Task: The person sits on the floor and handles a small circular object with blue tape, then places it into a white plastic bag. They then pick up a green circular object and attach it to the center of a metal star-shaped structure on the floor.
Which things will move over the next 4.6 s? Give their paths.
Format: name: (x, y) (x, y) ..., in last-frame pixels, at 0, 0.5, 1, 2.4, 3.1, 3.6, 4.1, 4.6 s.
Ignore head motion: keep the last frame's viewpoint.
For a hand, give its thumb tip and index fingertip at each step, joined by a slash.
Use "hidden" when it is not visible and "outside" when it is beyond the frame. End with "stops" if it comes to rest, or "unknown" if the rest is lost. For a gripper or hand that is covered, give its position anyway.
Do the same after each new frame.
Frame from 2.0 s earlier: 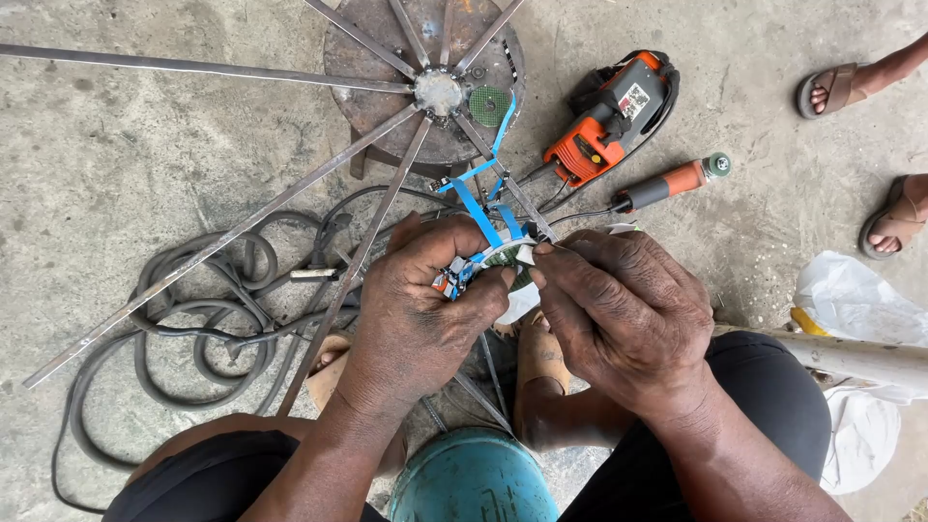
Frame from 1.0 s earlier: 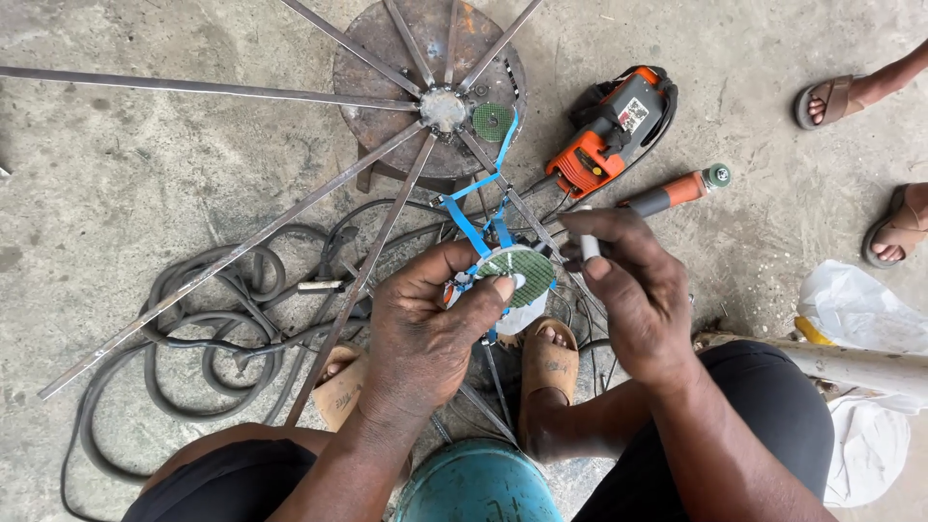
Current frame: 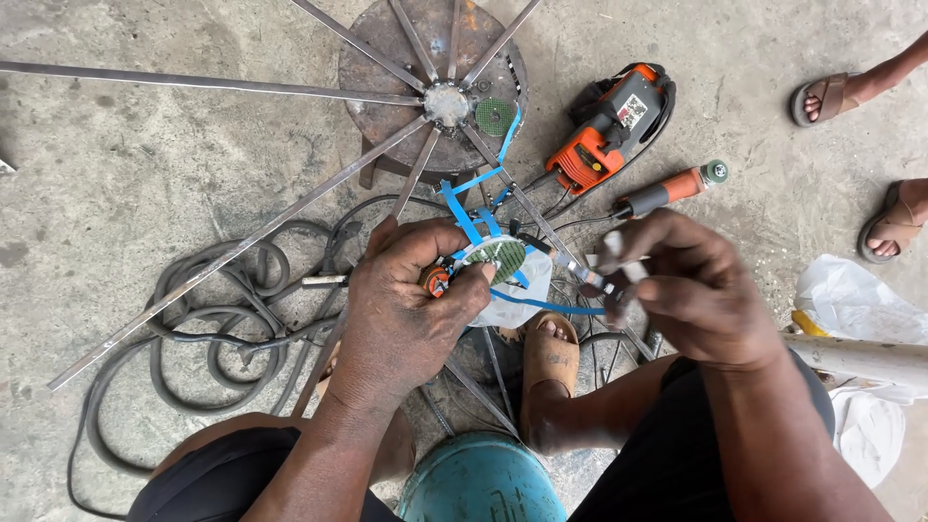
green mesh disc with blue strap bundle: (493, 261) (504, 272) (510, 274) (545, 278) (537, 276) (528, 263) stops
white chalk stick: (613, 244) hidden hidden (567, 235) (577, 238) (574, 255) (546, 254) (533, 266)
left hand: (482, 270)/(474, 262) (498, 273)/(505, 265) (505, 274)/(511, 256) (546, 306)/(522, 255) (523, 278)/(517, 263) (513, 267)/(503, 254) (512, 272)/(507, 254) (508, 264)/(502, 249)
right hand: (641, 292)/(628, 263) outside unknown

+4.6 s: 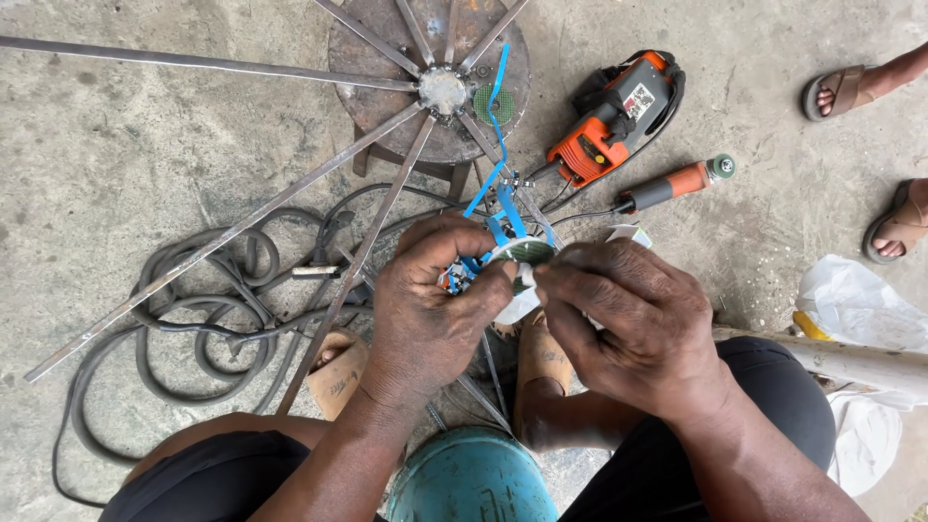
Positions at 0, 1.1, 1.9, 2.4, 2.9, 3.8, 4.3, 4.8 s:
green mesh disc with blue strap bundle: (518, 264) (517, 265) (515, 263) (537, 282) (546, 293) (552, 305) (549, 297) (530, 281)
white chalk stick: (528, 273) (534, 255) (579, 249) (565, 231) (583, 234) hidden hidden (593, 241)
left hand: (502, 267)/(495, 251) (504, 269)/(495, 258) (500, 262)/(499, 247) (526, 294)/(526, 268) (536, 303)/(539, 280) (548, 336)/(532, 289) (544, 313)/(538, 295) (519, 283)/(511, 275)
right hand: (543, 282)/(542, 272) (549, 267)/(549, 258) (571, 262)/(551, 236) (552, 298)/(557, 257) (569, 312)/(568, 270) (570, 311)/(574, 289) (566, 306)/(570, 283) (543, 320)/(566, 251)

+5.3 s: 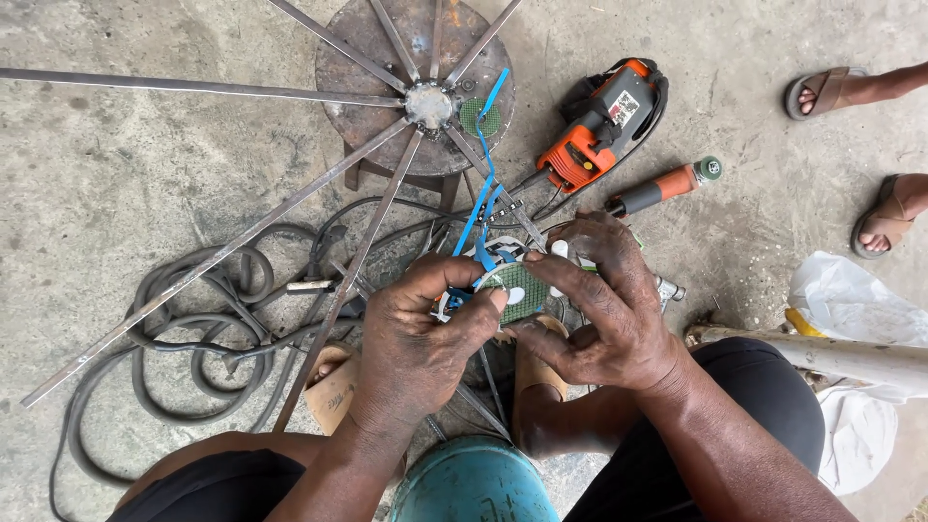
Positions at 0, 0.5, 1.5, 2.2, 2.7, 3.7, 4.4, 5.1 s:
green mesh disc with blue strap bundle: (510, 291) (512, 295) (515, 295) (513, 296) (512, 292) (494, 279) (489, 275) (483, 270)
white chalk stick: (560, 249) (558, 253) (555, 300) (536, 298) (532, 298) (522, 275) (509, 277) (559, 265)
left hand: (498, 294)/(492, 289) (500, 297)/(498, 289) (503, 311)/(495, 289) (505, 311)/(494, 295) (504, 309)/(488, 293) (484, 288)/(478, 272) (474, 284)/(470, 275) (465, 277)/(467, 253)
right hand: (514, 327)/(532, 260) (510, 325)/(535, 268) (545, 320)/(571, 301) (552, 319)/(548, 306) (552, 319)/(547, 307) (529, 294)/(538, 287) (523, 288)/(524, 288) (523, 282)/(522, 261)

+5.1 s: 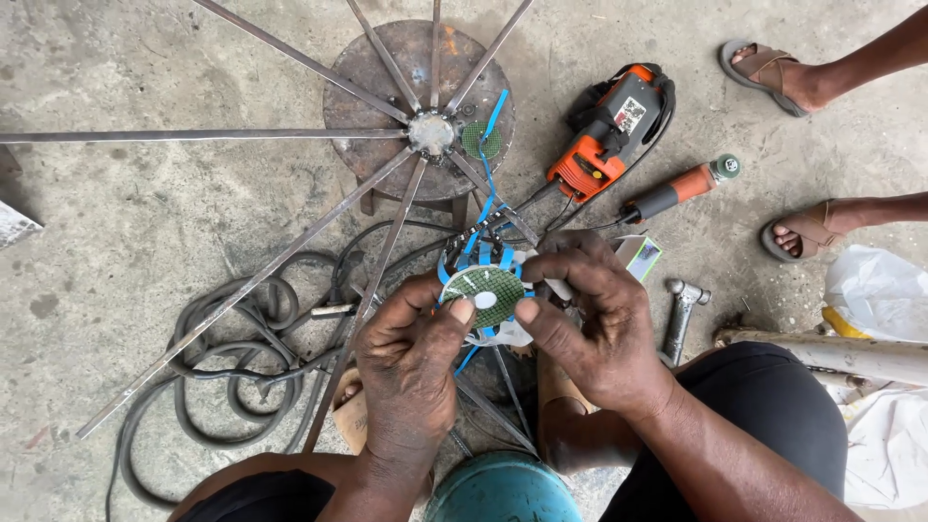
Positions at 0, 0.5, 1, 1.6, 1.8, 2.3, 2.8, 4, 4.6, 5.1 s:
green mesh disc with blue strap bundle: (483, 296) (501, 300) (517, 313) (519, 311) (521, 315) (506, 296) (506, 289) (500, 295) stops
white chalk stick: (557, 287) hidden hidden hidden hidden (604, 236) (523, 288) (515, 294) (531, 290) (516, 284)
left hand: (465, 304)/(466, 280) (481, 314)/(481, 291) (519, 336)/(498, 312) (522, 335)/(515, 303) (518, 330)/(510, 318) (499, 303)/(485, 283) (498, 298)/(480, 279) (498, 312)/(489, 300) (486, 298)/(483, 286) (489, 304)/(484, 285)
right hand: (521, 306)/(521, 284) (510, 314)/(526, 303) (529, 329)/(532, 303) (534, 327)/(533, 305) (534, 329)/(530, 304) (592, 258)/(584, 232) (536, 305)/(531, 298) (527, 312)/(527, 301) (537, 301)/(548, 296) (525, 297)/(533, 292)

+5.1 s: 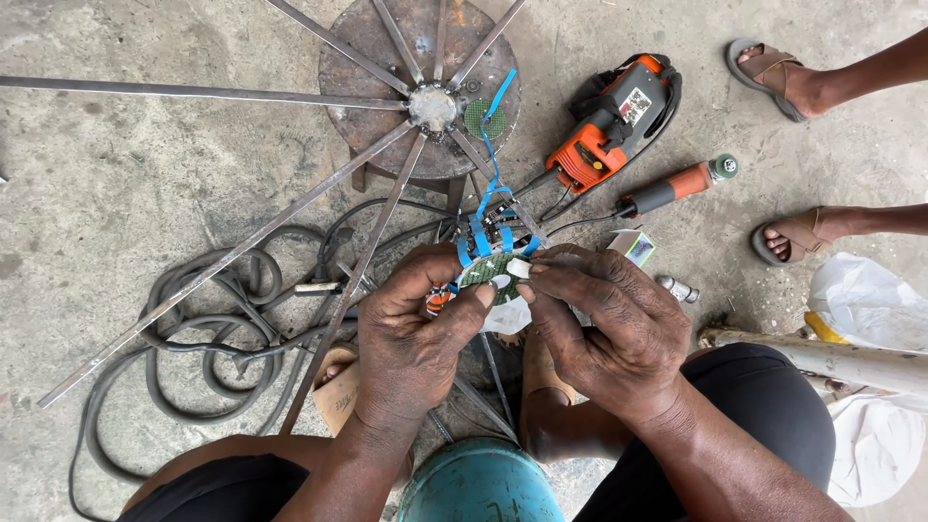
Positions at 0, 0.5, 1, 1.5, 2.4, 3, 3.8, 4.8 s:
green mesh disc with blue strap bundle: (494, 277) (494, 274) (478, 264) (487, 266) (518, 286) (515, 289) (504, 276) (488, 267)
white chalk stick: (519, 268) (518, 265) (534, 268) (547, 270) (578, 272) (570, 269) (521, 274) (538, 273)
left hand: (488, 289)/(484, 268) (488, 289)/(483, 272) (467, 277)/(461, 259) (482, 275)/(473, 253) (517, 309)/(488, 262) (499, 290)/(494, 268) (497, 279)/(478, 255) (471, 273)/(465, 256)
right hand: (528, 283)/(537, 279) (528, 279)/(532, 276) (564, 267)/(535, 266) (522, 279)/(527, 249) (528, 290)/(540, 267) (533, 291)/(532, 263) (533, 292)/(528, 290) (549, 287)/(552, 281)

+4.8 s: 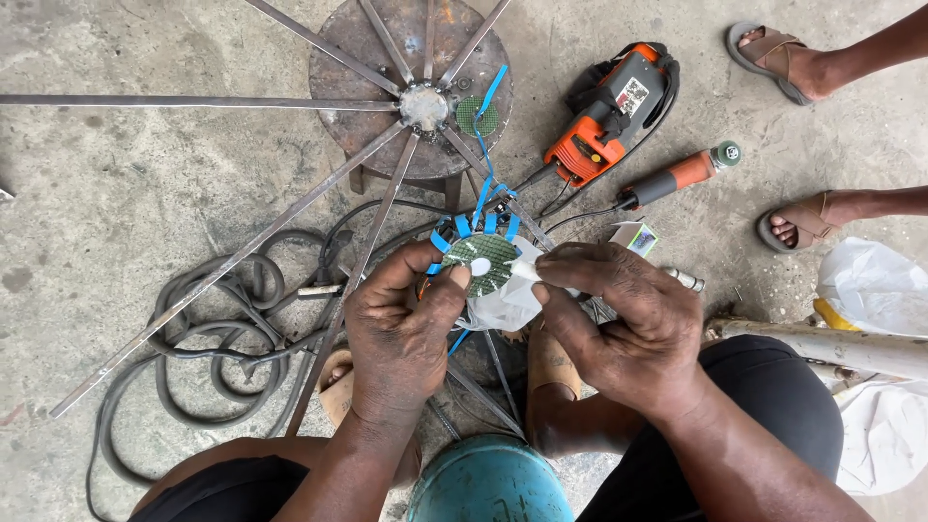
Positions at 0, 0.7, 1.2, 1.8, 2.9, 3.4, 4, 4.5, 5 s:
green mesh disc with blue strap bundle: (480, 265) (483, 272) (467, 257) (485, 272) (510, 276) (479, 260) (487, 264) stops
white chalk stick: (526, 271) (508, 258) (536, 270) (541, 265) (559, 241) (574, 172) (504, 261) (501, 262) (555, 232)
left hand: (462, 273)/(456, 256) (469, 280)/(470, 265) (447, 267)/(436, 253) (464, 280)/(464, 258) (500, 271)/(498, 263) (461, 265)/(451, 251) (468, 273)/(460, 256) (469, 281)/(461, 269) (468, 265)/(459, 251)
right hand: (538, 285)/(540, 278) (523, 278)/(524, 267) (553, 285)/(536, 283) (510, 284)/(514, 248) (521, 272)/(518, 255) (566, 208)/(560, 174) (520, 275)/(521, 268) (518, 272)/(519, 267) (578, 242)/(569, 248)

